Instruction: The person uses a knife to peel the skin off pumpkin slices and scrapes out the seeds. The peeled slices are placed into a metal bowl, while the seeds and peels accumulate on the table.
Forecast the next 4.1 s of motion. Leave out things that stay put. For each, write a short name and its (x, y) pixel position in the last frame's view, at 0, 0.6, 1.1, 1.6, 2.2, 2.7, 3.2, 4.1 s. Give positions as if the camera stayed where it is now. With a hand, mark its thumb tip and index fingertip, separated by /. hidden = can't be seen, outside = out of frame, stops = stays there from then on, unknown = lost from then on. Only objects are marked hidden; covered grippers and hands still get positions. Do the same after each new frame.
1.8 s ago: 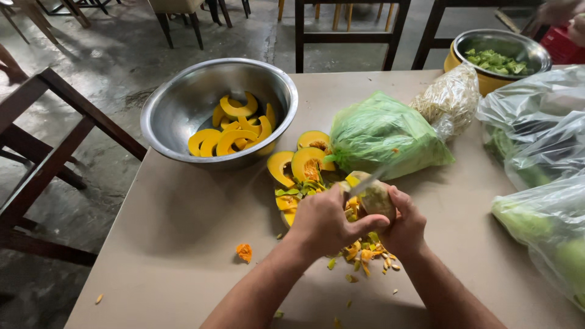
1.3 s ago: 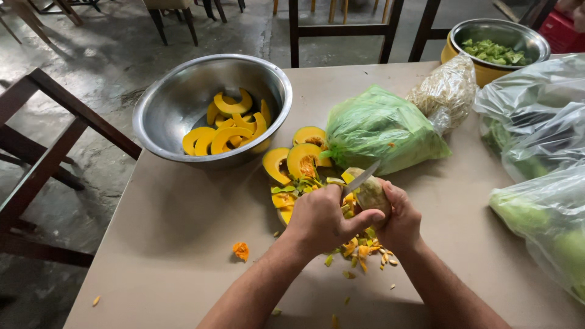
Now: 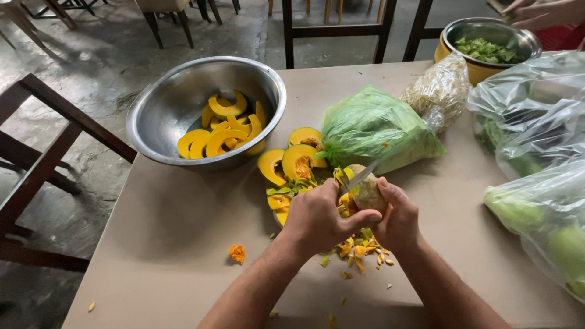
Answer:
small kitchen knife: (350, 185) (363, 195) (344, 184) (355, 191) (348, 188) (355, 192) (357, 193) (362, 207)
left hand: (377, 217)/(337, 204) (374, 206)/(346, 210) (374, 221)/(332, 211) (374, 217)/(337, 213) (374, 216)/(334, 208) (375, 211)/(341, 212) (373, 211)/(339, 205) (373, 217)/(343, 218)
right hand: (385, 181)/(359, 185) (384, 172)/(359, 178) (380, 173)/(344, 188) (376, 177)/(344, 187) (376, 172)/(347, 182) (379, 168)/(353, 180) (378, 171)/(356, 181) (378, 178)/(374, 190)

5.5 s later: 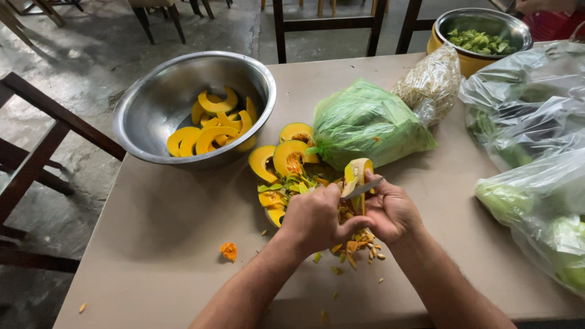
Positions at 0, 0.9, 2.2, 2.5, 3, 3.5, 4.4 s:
small kitchen knife: (354, 193) (360, 204) (308, 174) (326, 178) (311, 179) (326, 186) (344, 193)
curved pumpkin slice: (358, 185) (364, 185) (357, 183) (362, 178) (345, 195) (346, 201) (352, 192)
left hand: (372, 222)/(335, 204) (371, 228)/(338, 210) (324, 180)/(299, 195) (322, 181)/(313, 200) (338, 204)/(307, 205) (350, 217)/(313, 212) (353, 207)/(325, 212)
right hand: (367, 167)/(362, 174) (373, 167)/(364, 172) (369, 181)/(366, 175) (365, 186)/(362, 174) (353, 228)/(339, 176) (342, 228)/(338, 186) (338, 213)/(344, 178)

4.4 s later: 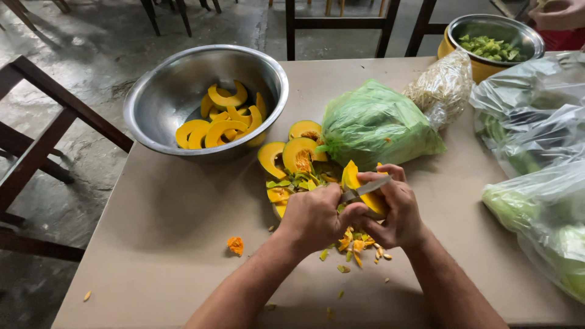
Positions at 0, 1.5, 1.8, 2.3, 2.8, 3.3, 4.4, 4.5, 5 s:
small kitchen knife: (357, 192) (343, 180) (349, 186) (337, 177) (349, 187) (342, 178) (360, 197) (360, 199) (335, 177)
curved pumpkin slice: (366, 192) (357, 182) (357, 180) (353, 180) (352, 176) (350, 175) (359, 172) (362, 175) (368, 187)
left hand: (367, 207)/(336, 211) (361, 206)/(324, 199) (357, 206)/(326, 200) (341, 184)/(317, 196) (352, 199)/(325, 199) (354, 194)/(322, 197) (354, 199)/(330, 214) (356, 201)/(335, 216) (359, 209)/(326, 204)
right hand: (351, 211)/(358, 177) (344, 208)/(355, 173) (341, 208)/(358, 166) (347, 214)/(358, 171) (343, 205)/(355, 171) (344, 208)/(355, 176) (381, 184)/(373, 173) (373, 187)/(369, 178) (371, 216)/(366, 181)

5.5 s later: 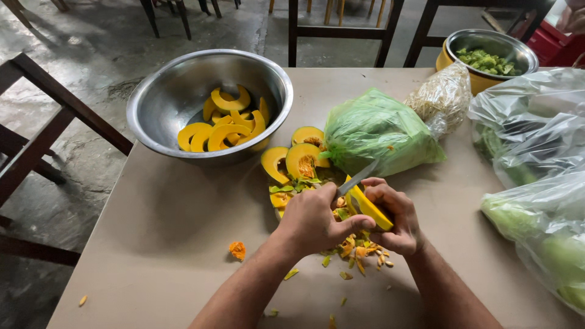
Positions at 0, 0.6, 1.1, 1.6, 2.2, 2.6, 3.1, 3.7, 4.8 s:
small kitchen knife: (346, 186) (369, 205) (358, 191) (365, 197) (346, 183) (352, 189) (348, 181) (358, 197) (350, 187)
curved pumpkin slice: (367, 205) (368, 199) (365, 193) (360, 189) (357, 189) (360, 190) (362, 196) (361, 199) (360, 201)
left hand: (375, 223)/(334, 211) (379, 214)/(343, 224) (371, 212)/(333, 213) (362, 196)/(329, 218) (376, 208)/(335, 206) (374, 204)/(339, 208) (368, 201)/(330, 209) (370, 213)/(341, 220) (372, 222)/(332, 210)
right hand: (371, 237)/(367, 209) (369, 230)/(370, 200) (364, 218)/(364, 201) (359, 212)/(359, 192) (381, 190)/(359, 187) (381, 189)/(360, 189) (376, 187)/(366, 178) (373, 191)/(365, 179) (376, 191)/(359, 169)

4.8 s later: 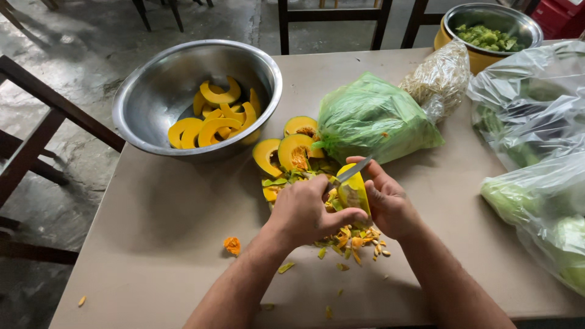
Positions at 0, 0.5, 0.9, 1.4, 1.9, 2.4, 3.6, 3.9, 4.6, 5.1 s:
small kitchen knife: (341, 178) (344, 179) (343, 179) (355, 186) (347, 180) (348, 186) (361, 194) (364, 194) (344, 183) (341, 178)
left hand: (364, 214)/(324, 203) (367, 210)/(326, 202) (367, 213)/(327, 200) (369, 209)/(331, 208) (366, 200)/(330, 203) (367, 216)/(322, 211) (368, 209)/(334, 205) (362, 197)/(339, 214) (367, 201)/(331, 201) (368, 203)/(329, 197)
right hand: (369, 181)/(353, 159) (371, 180)/(354, 161) (370, 180)/(353, 161) (371, 180)/(355, 162) (371, 172)/(359, 159) (365, 181)/(356, 163) (369, 173)/(362, 165) (376, 166)/(368, 163) (365, 169)/(361, 167) (364, 166)/(361, 166)

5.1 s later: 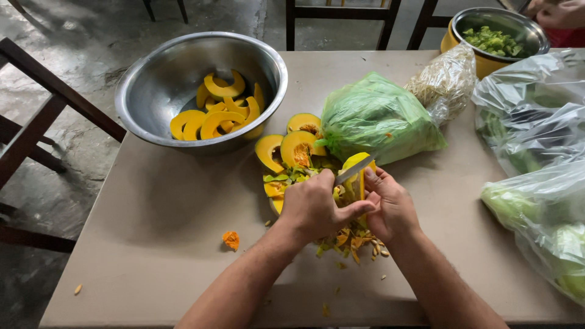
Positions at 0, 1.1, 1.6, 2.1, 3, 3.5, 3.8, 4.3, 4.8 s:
small kitchen knife: (344, 176) (363, 181) (354, 173) (343, 177) (324, 163) (266, 159) (245, 157) (241, 128) (271, 135)
curved pumpkin slice: (357, 180) (362, 177) (364, 175) (355, 179) (394, 176) (296, 113) (220, 115) (196, 121) (196, 121)
left hand: (370, 201)/(330, 194) (374, 200)/(335, 198) (366, 187)/(338, 193) (361, 198)/(323, 195) (318, 156)/(312, 179) (305, 161)/(280, 172) (281, 153)/(266, 165) (250, 131)/(240, 147) (263, 143)/(247, 161)
right hand: (366, 165)/(363, 165) (371, 164)/(373, 169) (378, 161)/(383, 164) (365, 172)/(376, 165) (427, 154)/(384, 155) (286, 138)/(282, 91) (212, 132)/(203, 107) (288, 179)/(285, 155) (289, 169)/(294, 161)

